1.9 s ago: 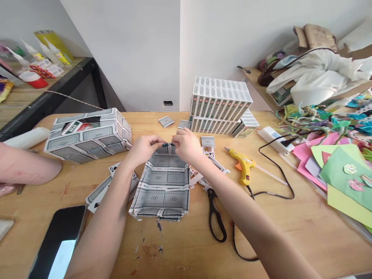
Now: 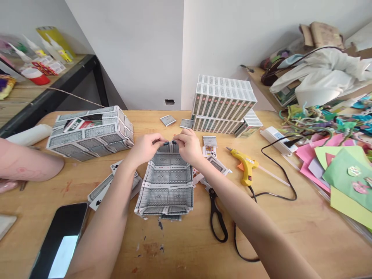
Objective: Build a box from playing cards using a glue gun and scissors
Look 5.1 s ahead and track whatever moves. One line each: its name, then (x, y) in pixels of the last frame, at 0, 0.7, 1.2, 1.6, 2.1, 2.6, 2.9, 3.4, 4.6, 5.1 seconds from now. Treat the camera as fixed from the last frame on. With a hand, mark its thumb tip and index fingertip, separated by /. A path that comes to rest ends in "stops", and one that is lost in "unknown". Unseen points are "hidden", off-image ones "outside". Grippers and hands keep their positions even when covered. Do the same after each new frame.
folded playing-card piece: hidden hidden hidden hidden hidden hidden hidden hidden (180, 193) (178, 140)
left hand: (165, 143)/(167, 145) (165, 143)/(168, 144) (165, 142)/(167, 145) (165, 142)/(168, 144) (166, 142)/(170, 144) (168, 144)/(172, 144) (168, 145)/(172, 144) (168, 145)/(175, 145) (162, 141)/(170, 140) (165, 143)/(171, 142)
right hand: (178, 139)/(172, 143) (177, 140)/(171, 144) (176, 141)/(171, 142) (179, 141)/(173, 144) (184, 142)/(176, 144) (182, 143)/(175, 146) (186, 143)/(178, 140) (205, 148)/(198, 145) (188, 193)/(180, 198) (184, 139)/(177, 139)

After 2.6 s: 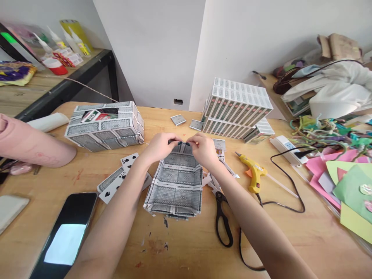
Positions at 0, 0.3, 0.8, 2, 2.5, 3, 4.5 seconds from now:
open playing-card box: (177, 181) (177, 181) (177, 180) (176, 173) (177, 177) stops
folded playing-card piece: hidden hidden hidden (193, 192) (189, 140) (191, 137) (186, 144)
right hand: (193, 143)/(185, 145) (197, 143)/(189, 140) (216, 150)/(209, 147) (201, 193)/(193, 197) (195, 139)/(189, 138) (197, 137)/(190, 136) (190, 138)/(185, 139)

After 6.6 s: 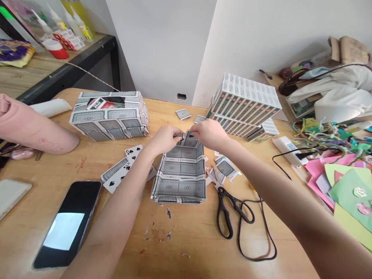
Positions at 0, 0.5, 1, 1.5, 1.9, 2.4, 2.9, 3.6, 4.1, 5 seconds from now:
open playing-card box: (181, 170) (180, 171) (180, 171) (180, 172) (180, 171) (179, 172) (180, 171) (179, 171) (179, 170) (177, 151)
left hand: (180, 138)/(186, 135) (180, 138)/(186, 136) (180, 139)/(185, 137) (180, 139)/(186, 138) (180, 138)/(187, 138) (182, 138)/(187, 136) (180, 135)/(185, 136) (184, 135)/(187, 136) (165, 133)/(164, 138) (154, 133)/(156, 135)
right hand: (194, 133)/(193, 137) (196, 136)/(195, 140) (196, 139)/(194, 141) (197, 140)/(191, 141) (199, 145)/(187, 140) (198, 141)/(190, 132) (203, 138)/(197, 140) (226, 137)/(222, 142) (221, 154)/(217, 148) (217, 155)/(209, 152)

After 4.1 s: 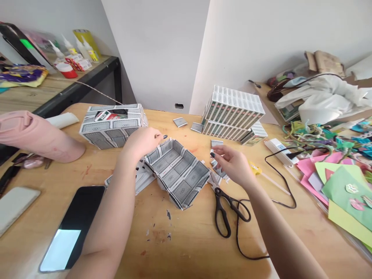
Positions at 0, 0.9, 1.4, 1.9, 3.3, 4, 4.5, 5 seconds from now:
open playing-card box: (177, 172) (175, 155) (173, 153) (171, 127) hidden (170, 183) stops
small playing-card strip: hidden hidden hidden (198, 150) (200, 139) (192, 146) stops
left hand: (164, 139)/(163, 144) (154, 139)/(156, 142) (150, 140)/(154, 136) (144, 132)/(146, 123) unknown
right hand: (214, 156)/(211, 151) (212, 157)/(205, 155) (206, 168)/(203, 164) (206, 152)/(201, 151) (205, 140)/(201, 140) (200, 147)/(196, 147) (201, 150)/(197, 150) (202, 149)/(198, 150)

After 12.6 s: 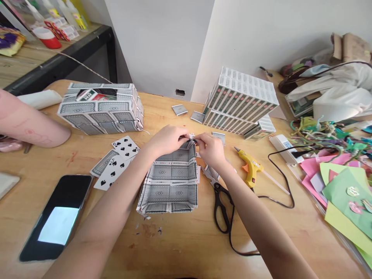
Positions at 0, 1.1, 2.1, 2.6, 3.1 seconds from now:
right hand: (200, 141)/(193, 142) (200, 141)/(193, 142) (198, 143)/(192, 142) (195, 143)/(193, 148) (186, 143)/(187, 143)

